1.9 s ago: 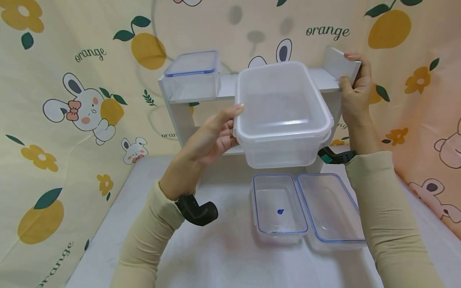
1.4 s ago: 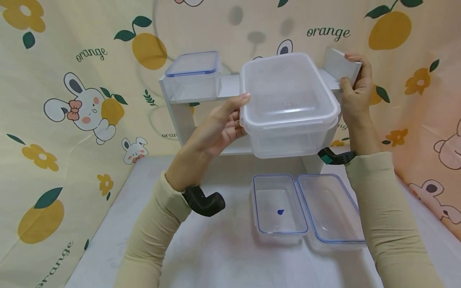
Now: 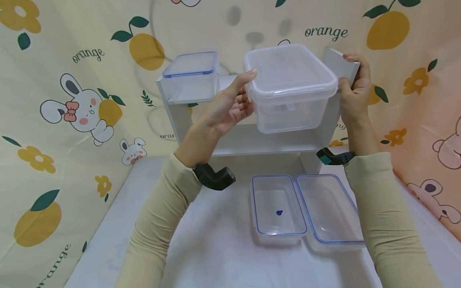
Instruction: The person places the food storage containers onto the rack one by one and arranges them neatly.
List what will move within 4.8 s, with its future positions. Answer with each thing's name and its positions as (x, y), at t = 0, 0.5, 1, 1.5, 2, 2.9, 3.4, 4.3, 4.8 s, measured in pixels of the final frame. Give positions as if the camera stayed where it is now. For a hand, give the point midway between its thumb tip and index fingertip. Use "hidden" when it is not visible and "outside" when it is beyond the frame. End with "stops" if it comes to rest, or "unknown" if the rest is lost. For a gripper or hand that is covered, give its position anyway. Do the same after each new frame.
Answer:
clear container with white lid: (290, 88) (290, 86) (287, 83) (285, 78) (284, 74) stops
left hand: (258, 81) (258, 77) (256, 73) (256, 72) (254, 72) (248, 84) (257, 87) (300, 82) (298, 80)

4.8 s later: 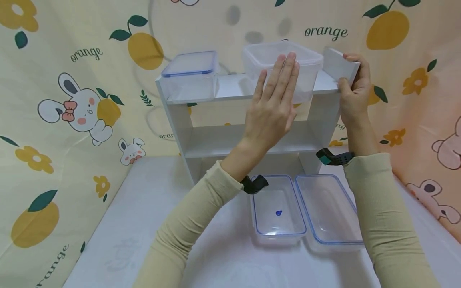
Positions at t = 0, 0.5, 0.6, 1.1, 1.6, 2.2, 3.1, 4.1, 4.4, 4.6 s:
left hand: (297, 80) (289, 77) (287, 77) (284, 76) (283, 87) (283, 116) (281, 155) (267, 184) (263, 190) (260, 192)

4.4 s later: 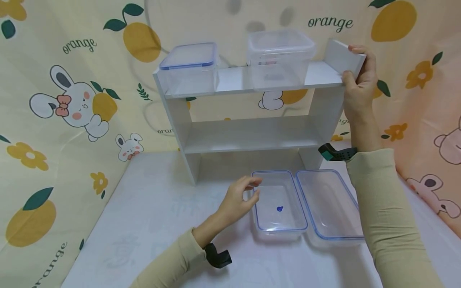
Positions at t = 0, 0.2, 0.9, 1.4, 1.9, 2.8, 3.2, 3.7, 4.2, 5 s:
clear container with blue-rimmed lid and blue valve: (279, 206) (279, 206) (279, 206) (279, 206) (279, 206) (278, 206) (278, 205) (277, 205) (273, 204) (272, 199)
left hand: (264, 186) (261, 189) (255, 196) (253, 197) (257, 201) (260, 206) (262, 209) (261, 209) (257, 206) (254, 200)

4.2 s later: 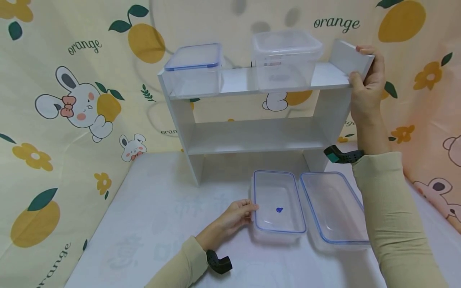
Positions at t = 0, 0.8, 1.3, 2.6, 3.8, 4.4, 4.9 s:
clear container with blue-rimmed lid and blue valve: (278, 206) (276, 201) (276, 199) (269, 190) (263, 179) (258, 173) (254, 168)
left hand: (261, 208) (258, 203) (256, 201) (247, 195) (239, 182) (234, 176) (230, 172)

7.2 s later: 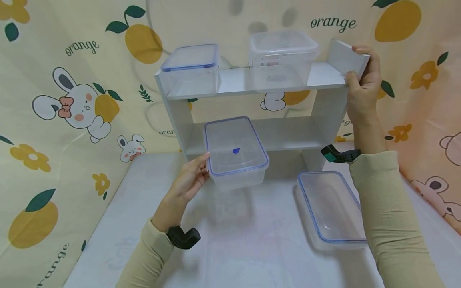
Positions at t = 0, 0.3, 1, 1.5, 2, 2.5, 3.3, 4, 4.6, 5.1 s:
clear container with blue-rimmed lid and blue valve: (236, 154) (234, 151) (231, 142) (229, 140) (230, 140) (230, 140) (230, 140) (229, 139) (229, 139) (223, 138)
left hand: (215, 155) (212, 154) (207, 149) (207, 145) (203, 152) (201, 154) (219, 163) (239, 157) (239, 153) (233, 152)

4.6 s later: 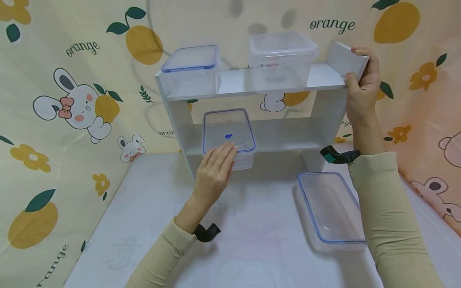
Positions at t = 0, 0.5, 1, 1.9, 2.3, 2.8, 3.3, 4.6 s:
clear container with blue-rimmed lid and blue valve: (228, 139) (223, 138) (215, 137) (207, 132) stops
left hand: (239, 154) (233, 153) (224, 150) (213, 145) (211, 141) (210, 143) (214, 156) (257, 190)

